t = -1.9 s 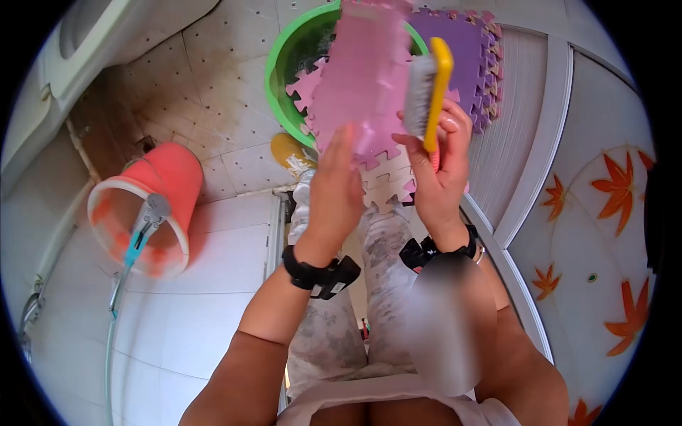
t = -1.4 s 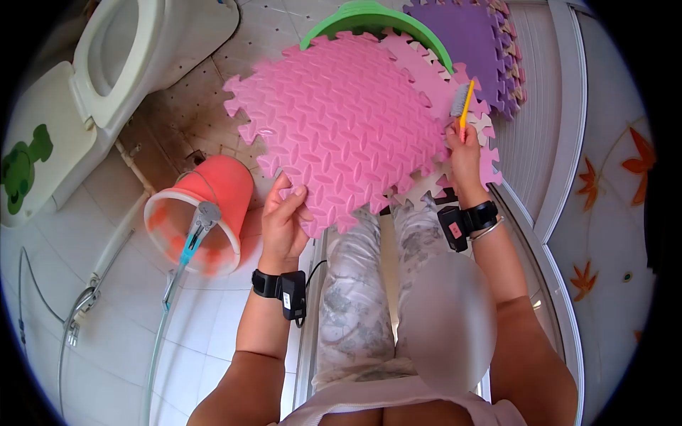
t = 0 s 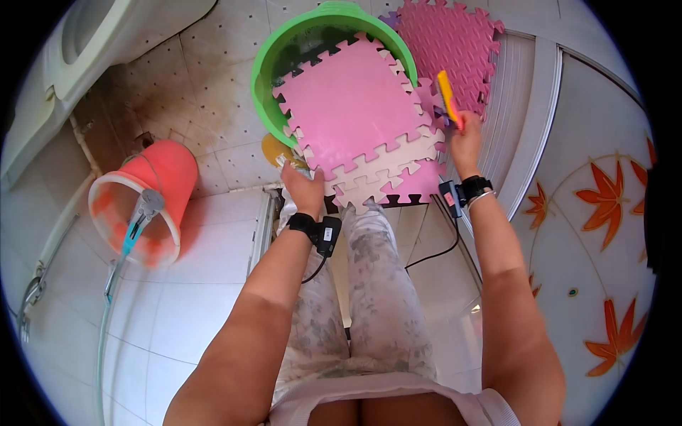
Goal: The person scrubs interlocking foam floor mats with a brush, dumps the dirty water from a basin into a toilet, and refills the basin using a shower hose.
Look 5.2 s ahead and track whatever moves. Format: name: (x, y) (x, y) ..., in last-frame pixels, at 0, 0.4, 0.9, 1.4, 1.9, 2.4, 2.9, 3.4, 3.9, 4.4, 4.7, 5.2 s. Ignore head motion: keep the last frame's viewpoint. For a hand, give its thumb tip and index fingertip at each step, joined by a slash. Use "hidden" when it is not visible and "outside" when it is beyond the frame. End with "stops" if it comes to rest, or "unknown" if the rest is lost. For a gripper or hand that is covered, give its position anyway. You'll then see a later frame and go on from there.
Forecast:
yellow scrub brush: (448, 100) (403, 96) (405, 84) (436, 72) (354, 69) (329, 72) (318, 110) (318, 129) (316, 135) (308, 151) (292, 122) (341, 105)
pink foam mat: (352, 109) (344, 108) (340, 108) (237, 93) (330, 131) (318, 137) (340, 129) (345, 126) (349, 128) (340, 125) (348, 121) (350, 129)
left hand: (320, 170)/(291, 160) (319, 160)/(298, 154) (321, 162)/(301, 129) (263, 165)/(262, 151) (321, 163)/(328, 158) (311, 153)/(313, 155) (320, 154)/(321, 153) (323, 151)/(319, 151) (325, 152)/(322, 147) (293, 152)/(320, 147) (298, 150)/(321, 148) (306, 147)/(322, 153)
right hand: (459, 126)/(458, 115) (422, 127)/(419, 115) (413, 119)/(410, 111) (417, 99)/(417, 92) (366, 79)/(366, 66) (336, 86)/(332, 74) (330, 127)/(325, 111) (333, 142)/(326, 128) (332, 149)/(322, 132) (329, 166)/(314, 147) (310, 140)/(297, 121) (352, 123)/(351, 109)

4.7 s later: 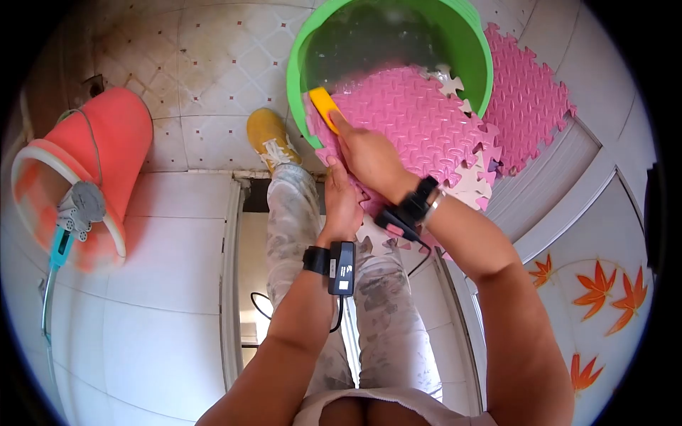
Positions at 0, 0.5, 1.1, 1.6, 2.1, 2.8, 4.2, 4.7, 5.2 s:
yellow scrub brush: (328, 112) (393, 110) (340, 105) (422, 90) (475, 116) (514, 134) (558, 146) (452, 103) (355, 121)
pink foam mat: (401, 136) (400, 146) (404, 145) (394, 145) (398, 145) (406, 141) (526, 106) stops
beige foam mat: (469, 179) (469, 179) (469, 179) (469, 179) (469, 179) hidden (413, 132) (408, 131) (401, 137)
left hand: (330, 156)/(354, 158) (340, 154)/(356, 167) (335, 155)/(353, 163) (344, 151)/(354, 151) (350, 156)/(354, 152) (364, 157)/(365, 151) (345, 171)/(330, 161) (354, 166)/(335, 156) (346, 162)/(345, 158)
right hand: (347, 145)/(336, 113) (401, 139)/(402, 119) (358, 130)/(351, 112) (423, 114)/(421, 94) (481, 157)/(481, 122) (500, 155)/(515, 137) (541, 162)/(549, 157) (462, 136)/(465, 120) (373, 146)/(370, 126)

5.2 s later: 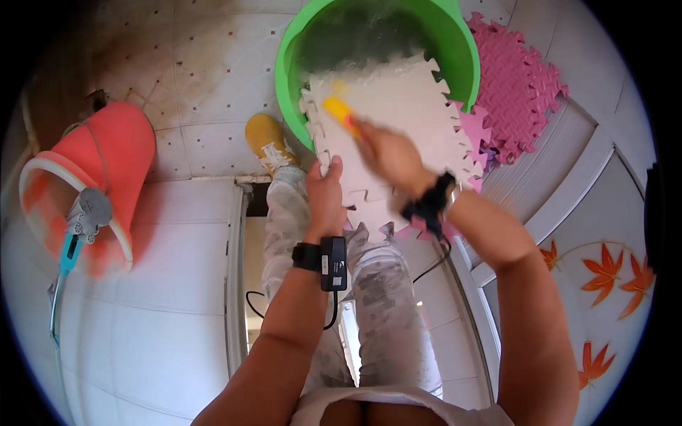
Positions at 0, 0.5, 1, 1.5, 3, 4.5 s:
yellow scrub brush: (344, 118) (348, 136) (382, 156) (459, 131) (462, 147) (471, 225)
beige foam mat: (384, 128) (390, 136) (395, 137) (385, 124) (483, 42) (279, 193)
beige foam mat: (373, 216) (373, 216) (373, 216) (373, 216) (373, 216) (383, 109)
left hand: (338, 159)/(338, 156) (339, 160)/(343, 157) (336, 155)/(344, 157) (326, 151)/(336, 154) (329, 103)/(330, 133) (291, 238)/(286, 241)
right hand: (363, 141)/(359, 122) (369, 163)/(360, 139) (393, 191)/(392, 160) (478, 168)/(469, 137) (460, 173)/(461, 165) (431, 251)/(441, 247)

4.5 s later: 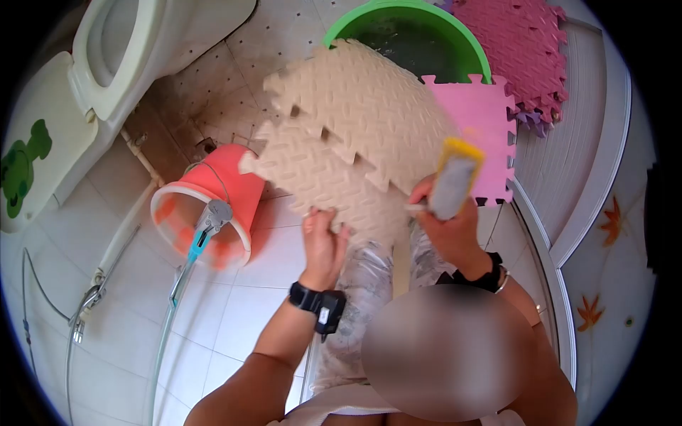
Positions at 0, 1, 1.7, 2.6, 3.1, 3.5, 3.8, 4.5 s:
yellow scrub brush: (454, 181) (387, 71) (347, 138) (335, 144) (365, 151) (382, 66) (372, 134) (340, 126)
beige foam mat: (368, 115) (352, 148) (372, 138) (383, 128) (393, 125) (393, 146) (402, 144) (403, 134)
left hand: (331, 210)/(325, 211) (347, 187)/(343, 181) (352, 163)/(350, 149) (359, 167)/(365, 161) (372, 171)/(374, 166) (385, 181)/(379, 174) (385, 172)/(380, 163) (383, 164)/(374, 148)
right hand: (419, 207)/(424, 202) (399, 80)/(393, 67) (373, 168)/(356, 144) (365, 160)/(341, 141) (395, 167)/(372, 148) (387, 76)/(386, 66) (396, 152)/(381, 133) (369, 147)/(351, 130)

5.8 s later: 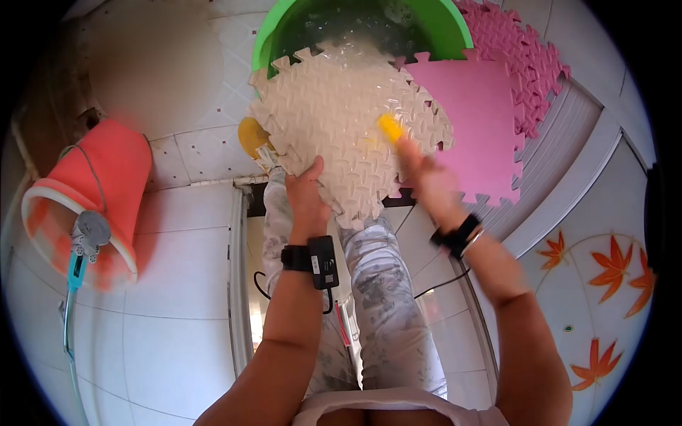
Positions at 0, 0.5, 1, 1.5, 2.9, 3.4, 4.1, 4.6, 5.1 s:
yellow scrub brush: (395, 133) (343, 135) (410, 133) (371, 138) (516, 131) (392, 95) (391, 60) (336, 88) (368, 121)
beige foam mat: hidden hidden hidden hidden (243, 109) (312, 74) (246, 25) (248, 26) (269, 28)
beige foam mat: (350, 130) (348, 123) (351, 128) (345, 123) (422, 128) (377, 76) (287, 30) (288, 28) (316, 31)
pink foam mat: (469, 128) (469, 128) (469, 128) (469, 128) (551, 169) (412, 58) (338, 64) (343, 56) (360, 66)
left hand: (322, 158)/(308, 144) (309, 150)/(305, 142) (290, 150)/(309, 139) (293, 147)/(297, 139) (395, 272)/(358, 223) (401, 143)/(388, 122) (318, 79)/(298, 60) (319, 85)/(306, 66) (350, 96)/(332, 73)
right hand: (419, 170)/(408, 140) (364, 169)/(359, 140) (433, 171)/(423, 141) (393, 173)/(383, 142) (521, 181)/(540, 173) (370, 126)/(382, 105) (385, 69)/(390, 69) (344, 111)/(351, 89) (369, 147)/(377, 130)

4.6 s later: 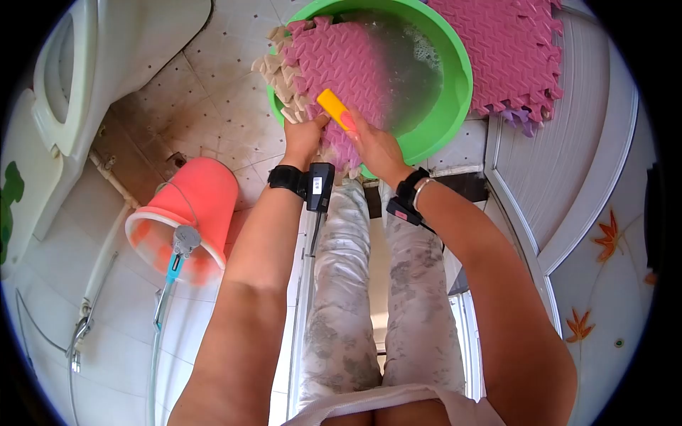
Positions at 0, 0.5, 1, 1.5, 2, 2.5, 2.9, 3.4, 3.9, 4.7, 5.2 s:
yellow scrub brush: (338, 113) (380, 131) (460, 134) (533, 199) (629, 193) hidden (585, 71) (541, 67) (516, 57) (504, 60) hidden
beige foam mat: (271, 77) (281, 77) (337, 121) (415, 110) (516, 129) (606, 92) (507, 71) (454, 59) (454, 59) (454, 59) hidden
beige foam mat: (288, 77) (297, 79) (355, 110) (464, 93) (567, 73) hidden hidden hidden hidden hidden hidden
pink foam mat: (339, 83) (343, 91) (382, 100) (480, 80) (577, 65) hidden hidden (523, 17) stops
green plastic basin: (371, 83) (371, 83) (371, 83) (371, 83) (365, 82) (370, 76) (342, 80) (338, 82) (341, 80) (339, 93) (313, 186)
left hand: (328, 113)/(316, 100) (343, 118)/(326, 104) (377, 208)/(357, 177) (437, 218)/(407, 174) (356, 169)/(329, 153) (360, 156)/(363, 156) (305, 152)/(309, 156) (290, 149)/(293, 150) (296, 149)/(292, 147) (277, 163)/(265, 147) (212, 314)/(187, 287)
right hand: (349, 130)/(352, 109) (385, 153)/(392, 136) (419, 170)/(434, 144) (430, 211)/(478, 173) (552, 196)/(578, 163) (625, 180)/(638, 169) (541, 87)/(557, 73) (534, 88)/(550, 89) (518, 82)/(533, 73) (419, 76)/(412, 54) (557, 223)/(562, 153)

